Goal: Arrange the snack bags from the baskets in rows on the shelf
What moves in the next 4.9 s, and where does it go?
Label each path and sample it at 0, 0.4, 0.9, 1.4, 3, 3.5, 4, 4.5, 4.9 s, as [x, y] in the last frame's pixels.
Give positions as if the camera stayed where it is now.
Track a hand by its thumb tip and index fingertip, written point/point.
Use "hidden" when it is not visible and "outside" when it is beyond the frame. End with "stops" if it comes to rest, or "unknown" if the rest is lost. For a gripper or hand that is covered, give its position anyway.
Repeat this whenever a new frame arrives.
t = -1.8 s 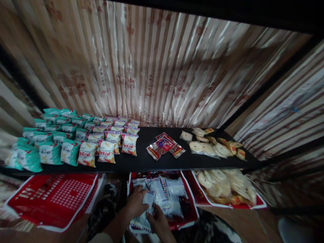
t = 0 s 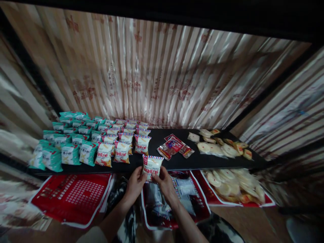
white snack bag with striped edges: [152, 167] [143, 153] [141, 153] stops
white snack bag with striped edges: [185, 187] [185, 187] [185, 187] [185, 187] [186, 188] [186, 191] [178, 195] [165, 181] [147, 168]
left hand: [147, 174]/[144, 167] [139, 171]/[140, 161] [138, 171]/[139, 160] [140, 168]/[141, 159] unknown
right hand: [153, 172]/[154, 167] [144, 158]/[147, 152] [141, 157]/[145, 151] [151, 154]/[151, 148] [191, 195]/[184, 184] [193, 193]/[187, 182] [189, 196]/[177, 189] [170, 191]/[164, 179] [147, 176]/[148, 167]

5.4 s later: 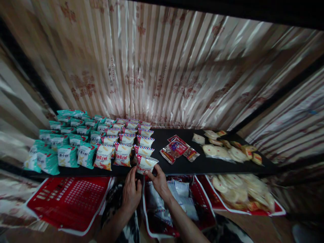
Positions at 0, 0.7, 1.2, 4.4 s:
white snack bag with striped edges: [146, 165] [146, 166] [146, 162] [142, 173]
left hand: [137, 180]/[136, 168] [142, 176]/[135, 164] [143, 173]/[136, 162] [142, 185]/[132, 172]
right hand: [146, 170]/[147, 163] [146, 172]/[146, 163] [147, 168]/[147, 160] [147, 162]/[148, 155]

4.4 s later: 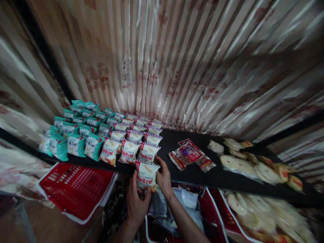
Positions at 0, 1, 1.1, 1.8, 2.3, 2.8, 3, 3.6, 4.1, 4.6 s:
white snack bag with striped edges: [147, 175] hidden hidden [172, 134] [168, 129] [167, 128] [168, 127] [167, 130] stops
white snack bag with striped edges: hidden hidden hidden hidden hidden hidden hidden [179, 208] [180, 215] outside
bunch of flat red snack packets: [190, 155] [201, 155] stops
right hand: [153, 164]/[155, 157] [192, 164]/[188, 160] [192, 161]/[188, 157] [179, 137]/[177, 137] [174, 132]/[173, 131] [173, 131]/[172, 130] [176, 133]/[175, 132] [187, 203]/[183, 196] [190, 215]/[183, 207] outside/[206, 236]

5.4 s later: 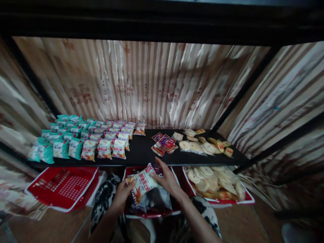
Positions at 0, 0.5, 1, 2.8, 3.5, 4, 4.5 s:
white snack bag with striped edges: [143, 183] [149, 162] [150, 156] [140, 132] stops
white snack bag with striped edges: [134, 183] [134, 183] [134, 183] [134, 183] [134, 183] [134, 183] [135, 195]
left hand: [137, 180]/[137, 179] [143, 164]/[142, 164] [145, 158]/[145, 159] [140, 144]/[141, 140] [135, 193]/[132, 183] [137, 191]/[133, 183] [133, 188]/[136, 189]
right hand: [151, 175]/[153, 160] [149, 165]/[150, 160] [150, 159]/[150, 154] unknown

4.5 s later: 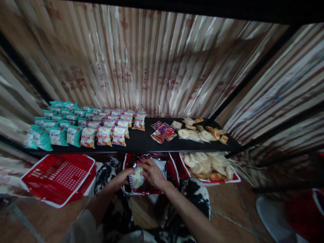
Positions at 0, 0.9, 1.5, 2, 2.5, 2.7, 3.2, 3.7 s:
white snack bag with striped edges: [137, 178] [140, 161] [145, 137] [140, 124] stops
left hand: [135, 172]/[138, 173] [136, 151]/[136, 151] [139, 136]/[137, 133] [139, 137]/[138, 130] [138, 137]/[138, 130] [137, 137]/[138, 130] [137, 137]/[138, 131] [138, 142]/[141, 138]
right hand: [141, 173]/[138, 165] [147, 162]/[145, 162] [146, 139]/[146, 137] unknown

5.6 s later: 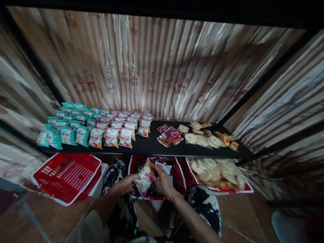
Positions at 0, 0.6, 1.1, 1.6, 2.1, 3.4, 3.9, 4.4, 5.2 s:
white snack bag with striped edges: [144, 179] [144, 181] [149, 151] [146, 134] [143, 133] stops
white snack bag with striped edges: [162, 179] [162, 179] [162, 179] [162, 179] [162, 179] [160, 181] [157, 178] [153, 172] [150, 161]
left hand: [142, 178]/[144, 183] [142, 167]/[139, 180] [141, 147]/[143, 146] [145, 142]/[143, 135] [143, 146]/[143, 138] unknown
right hand: [150, 174]/[148, 166] [149, 184]/[146, 174] [150, 157]/[150, 154] [146, 139]/[148, 136] [144, 137]/[146, 134] [166, 176]/[166, 172] [160, 173]/[160, 173] [157, 177]/[155, 169] [153, 166]/[153, 161]

